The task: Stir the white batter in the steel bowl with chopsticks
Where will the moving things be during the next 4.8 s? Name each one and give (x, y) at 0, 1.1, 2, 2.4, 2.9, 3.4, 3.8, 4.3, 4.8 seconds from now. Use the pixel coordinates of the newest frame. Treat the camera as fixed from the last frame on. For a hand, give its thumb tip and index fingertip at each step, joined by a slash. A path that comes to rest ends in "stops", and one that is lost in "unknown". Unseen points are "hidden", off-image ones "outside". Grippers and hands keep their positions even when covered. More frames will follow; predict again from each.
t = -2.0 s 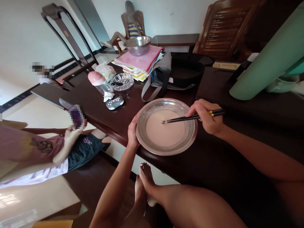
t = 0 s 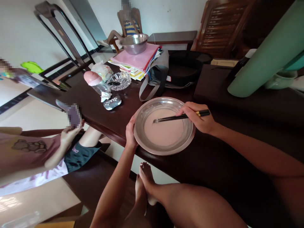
pair of black chopsticks with gold bands: (182, 117) (186, 115) (198, 118) (196, 119) (184, 118) (194, 114) (196, 114) (190, 121) (186, 114)
right hand: (186, 108)/(182, 119) (191, 104)/(184, 116) (200, 100)/(191, 115) (198, 104)/(189, 118) (188, 108)/(182, 119) (195, 101)/(188, 115) (198, 100)/(189, 115) (193, 105)/(187, 120) (190, 105)/(184, 117)

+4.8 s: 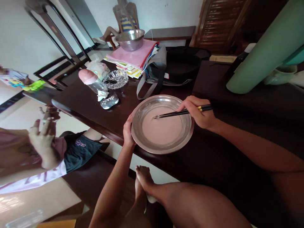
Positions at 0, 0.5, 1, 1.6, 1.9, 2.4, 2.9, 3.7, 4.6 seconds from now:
pair of black chopsticks with gold bands: (183, 112) (193, 115) (180, 119) (193, 115) (190, 113) (191, 118) (179, 118) (183, 114) (182, 119)
right hand: (186, 103)/(181, 115) (194, 97)/(187, 113) (183, 106)/(179, 118) (196, 98)/(188, 115) (191, 100)/(184, 114) (192, 101)/(185, 117) (183, 106)/(179, 119) (184, 104)/(180, 116) (185, 105)/(180, 119)

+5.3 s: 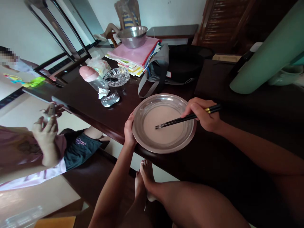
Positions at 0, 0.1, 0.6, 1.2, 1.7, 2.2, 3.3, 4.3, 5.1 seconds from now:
pair of black chopsticks with gold bands: (189, 118) (183, 115) (191, 113) (181, 116) (193, 110) (193, 116) (195, 117) (189, 112) (190, 113)
right hand: (190, 104)/(184, 118) (185, 105)/(181, 117) (192, 100)/(185, 114) (185, 107)/(180, 118) (196, 96)/(188, 112) (196, 97)/(190, 115) (197, 99)/(191, 116) (191, 101)/(184, 114) (191, 102)/(185, 116)

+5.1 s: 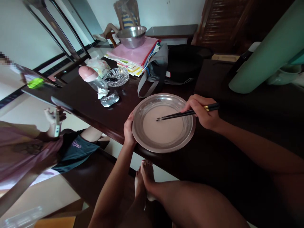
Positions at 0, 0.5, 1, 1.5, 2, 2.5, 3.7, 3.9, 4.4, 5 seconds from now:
pair of black chopsticks with gold bands: (189, 113) (190, 118) (180, 117) (190, 115) (188, 119) (182, 115) (188, 115) (188, 119) (185, 116) (187, 118)
right hand: (189, 102)/(183, 115) (191, 101)/(186, 117) (183, 110)/(179, 120) (190, 102)/(185, 116) (189, 104)/(184, 118) (185, 104)/(181, 117) (189, 102)/(183, 116) (190, 103)/(185, 119) stops

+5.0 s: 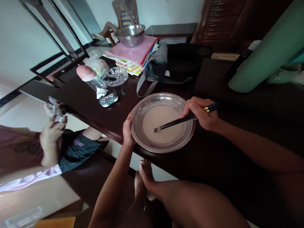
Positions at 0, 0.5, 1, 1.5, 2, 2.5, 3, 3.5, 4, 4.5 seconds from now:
pair of black chopsticks with gold bands: (187, 118) (183, 115) (184, 110) (197, 112) (197, 119) (197, 122) (187, 122) (196, 121) (191, 124) (195, 119)
right hand: (189, 104)/(183, 118) (184, 105)/(180, 116) (186, 98)/(182, 109) (201, 96)/(198, 102) (209, 98)/(206, 103) (214, 102)/(207, 109) (203, 112)/(196, 118) (218, 107)/(205, 115) (210, 110)/(201, 118) (213, 107)/(203, 116)

